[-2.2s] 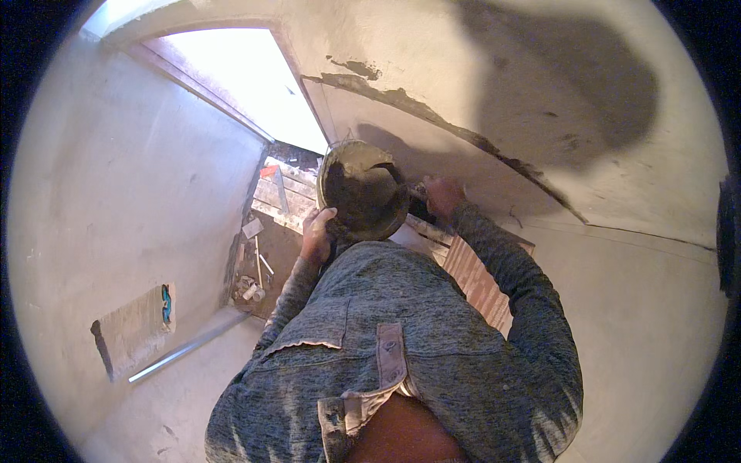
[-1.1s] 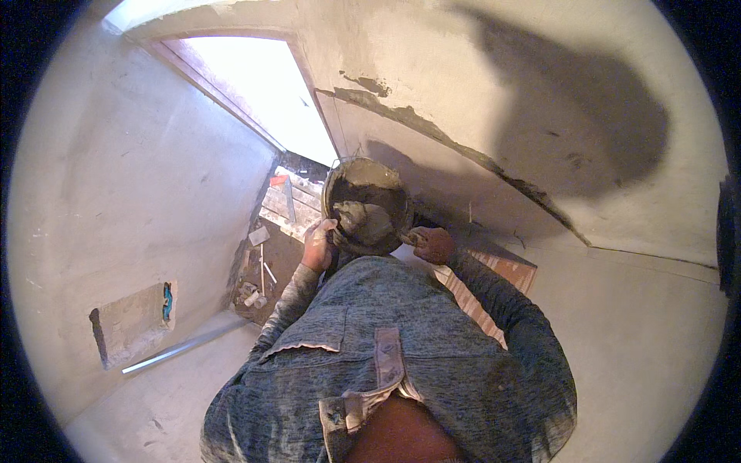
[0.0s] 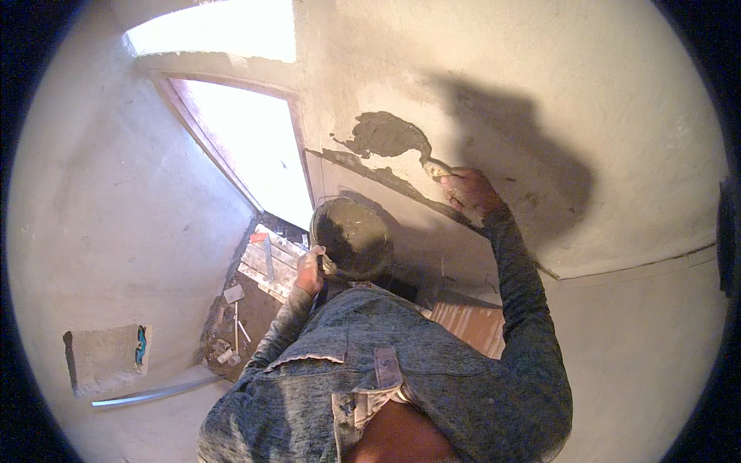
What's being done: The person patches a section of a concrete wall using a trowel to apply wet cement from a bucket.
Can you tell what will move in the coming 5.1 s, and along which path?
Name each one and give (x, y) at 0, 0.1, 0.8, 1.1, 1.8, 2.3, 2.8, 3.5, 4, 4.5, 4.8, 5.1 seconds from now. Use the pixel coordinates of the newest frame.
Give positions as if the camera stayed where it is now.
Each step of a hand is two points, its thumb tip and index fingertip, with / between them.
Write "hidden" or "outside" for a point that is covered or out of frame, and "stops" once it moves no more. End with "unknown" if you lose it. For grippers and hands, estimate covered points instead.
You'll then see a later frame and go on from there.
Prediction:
round cement bucket: (352, 238) (350, 238) (349, 245) (346, 245) (341, 251) (342, 249) (337, 252) stops
wooden-handled trowel: (415, 146) (421, 137) (400, 153) (422, 123) (397, 168) (419, 138) (361, 171) (364, 139) (394, 102) (383, 178) (393, 166) (425, 123)
left hand: (322, 249)/(324, 252) (320, 249)/(323, 253) (322, 257)/(324, 262) (318, 260)/(322, 264) (316, 267)/(320, 271) (316, 265)/(321, 268) (312, 269)/(316, 275) (309, 264)/(311, 270) stops
right hand: (444, 185)/(448, 192) (454, 177)/(456, 187) (414, 194)/(427, 190) (428, 178)/(439, 167) (409, 203)/(421, 199) (427, 197)/(439, 186) (375, 205)/(387, 194) (379, 171)/(393, 172) (410, 153)/(421, 157) (397, 213)/(410, 207) (404, 206)/(416, 200) (434, 176)/(444, 168)

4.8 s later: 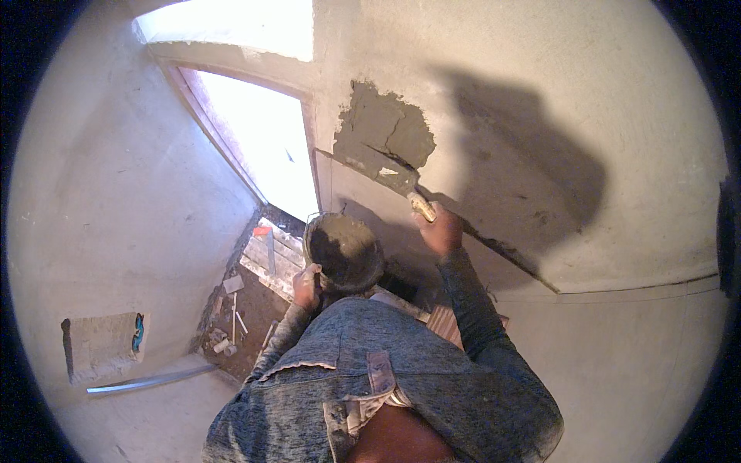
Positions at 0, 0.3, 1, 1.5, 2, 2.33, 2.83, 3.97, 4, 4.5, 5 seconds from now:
round cement bucket: (344, 253) (343, 252) (344, 251) (344, 255) (351, 269) (353, 272) (346, 270) (342, 254) (343, 254) (332, 245) (326, 240)
wooden-handled trowel: (408, 174) (446, 135) (420, 81) (425, 186) (376, 249) (361, 254) (358, 287) (383, 247) (384, 242) (426, 138) (423, 79)
left hand: (317, 266)/(320, 272) (317, 265)/(320, 270) (322, 273)/(321, 267) (321, 275)/(322, 273) (328, 285)/(328, 288) (329, 287)/(330, 289) (323, 284)/(325, 284) (314, 264)/(315, 268) (313, 262)/(314, 265) (302, 252)/(307, 255) (300, 240)/(303, 241)
right hand: (415, 215)/(428, 210) (450, 191)/(461, 183) (445, 133)/(449, 147) (447, 237)/(457, 223) (415, 250)/(411, 235) (388, 253)/(383, 244) (385, 298)/(379, 284) (408, 280)/(414, 263) (408, 279)/(415, 262) (441, 201)/(446, 194) (455, 137)/(469, 123)

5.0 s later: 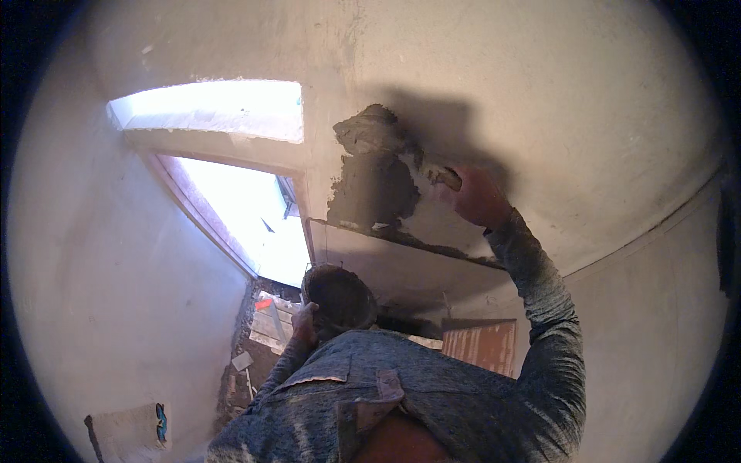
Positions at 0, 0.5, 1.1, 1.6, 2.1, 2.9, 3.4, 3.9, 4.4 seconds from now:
round cement bucket: (339, 299) (332, 296) (326, 291) stops
wooden-handled trowel: (403, 146) (420, 97) (427, 113) (424, 168) (465, 141) (432, 79) (420, 138) (442, 146) (474, 122)
left hand: (316, 305)/(318, 305) (308, 302)/(309, 300) (304, 293)/(306, 293) (303, 293)/(304, 291) (299, 294)/(303, 292) (301, 294)/(303, 293) (301, 287)/(303, 286) (299, 296)/(300, 296) (299, 296)/(301, 296)
right hand: (439, 188)/(446, 173) (456, 139)/(468, 124) (456, 157)/(469, 142) (446, 212)/(456, 191) (484, 195)/(500, 176) (461, 139)/(473, 120) (433, 193)/(449, 169) (448, 200)/(459, 182) (477, 177)/(481, 168)

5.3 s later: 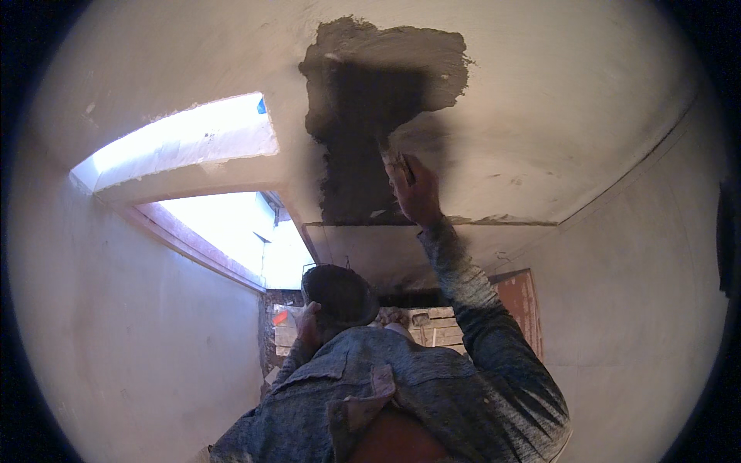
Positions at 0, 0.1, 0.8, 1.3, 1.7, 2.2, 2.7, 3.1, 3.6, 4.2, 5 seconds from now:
wooden-handled trowel: (381, 134) (376, 143) (390, 170) (381, 182) (448, 142) (372, 208) (376, 168) (366, 210) (382, 207) (381, 219) (376, 221)
left hand: (316, 305)/(319, 303) (317, 306)/(321, 304) (314, 312)/(316, 310) (316, 314)/(319, 311) (312, 313)/(316, 314) (313, 312)/(317, 314) (310, 314)/(313, 314) (310, 314)/(314, 316) (310, 317)/(314, 319) (315, 313)/(318, 313) (314, 316)/(315, 312)
right hand: (391, 166)/(394, 164) (388, 179)/(395, 172) (401, 197)/(405, 181) (406, 213)/(412, 191) (456, 188)/(469, 170) (395, 230)/(402, 211) (397, 202)/(403, 186) (388, 227)/(391, 209) (406, 234)/(415, 215) (410, 241)/(418, 226) (403, 248)/(409, 235)

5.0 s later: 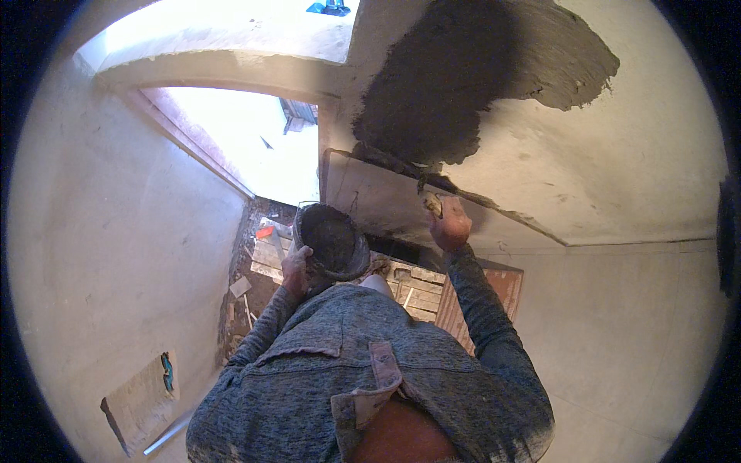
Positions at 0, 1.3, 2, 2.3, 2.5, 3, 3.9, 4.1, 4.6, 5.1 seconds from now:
round cement bucket: (330, 244) (343, 243) (384, 249) (408, 256) (416, 257) (423, 261) stops
wooden-handled trowel: (412, 174) (438, 182) (429, 242) (433, 239) (430, 240) (432, 260) (434, 260) (438, 251) (466, 198) (459, 185)
left hand: (310, 251)/(312, 246) (320, 252)/(321, 249) (364, 261)/(364, 261) (389, 270)/(390, 271) (399, 271)/(399, 273) (407, 273)/(406, 276) (407, 274)/(406, 274) (405, 276)/(404, 278) stops
right hand: (431, 212)/(442, 201) (461, 213)/(471, 200) (459, 255)/(461, 235) (465, 230)/(460, 218) (455, 234)/(448, 224) (456, 265)/(442, 257) (462, 280)/(456, 262) (467, 272)/(465, 255) (478, 237)/(478, 224) (478, 212)/(480, 212)

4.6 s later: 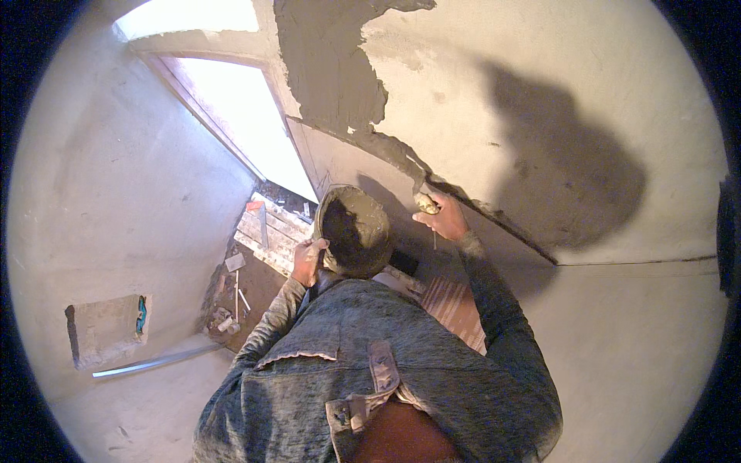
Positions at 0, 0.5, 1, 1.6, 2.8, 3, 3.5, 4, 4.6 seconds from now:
wooden-handled trowel: (409, 170) (410, 159) (421, 168) (404, 173) (376, 151) (378, 146) (407, 171) (398, 183) (396, 173)
right hand: (418, 216)/(424, 203) (429, 192)/(434, 195) (435, 204)/(444, 196) (409, 212)/(419, 198) (387, 183)/(400, 174) (387, 178)/(401, 170) (413, 209)/(426, 196) (403, 215)/(416, 202) (403, 204)/(415, 194)

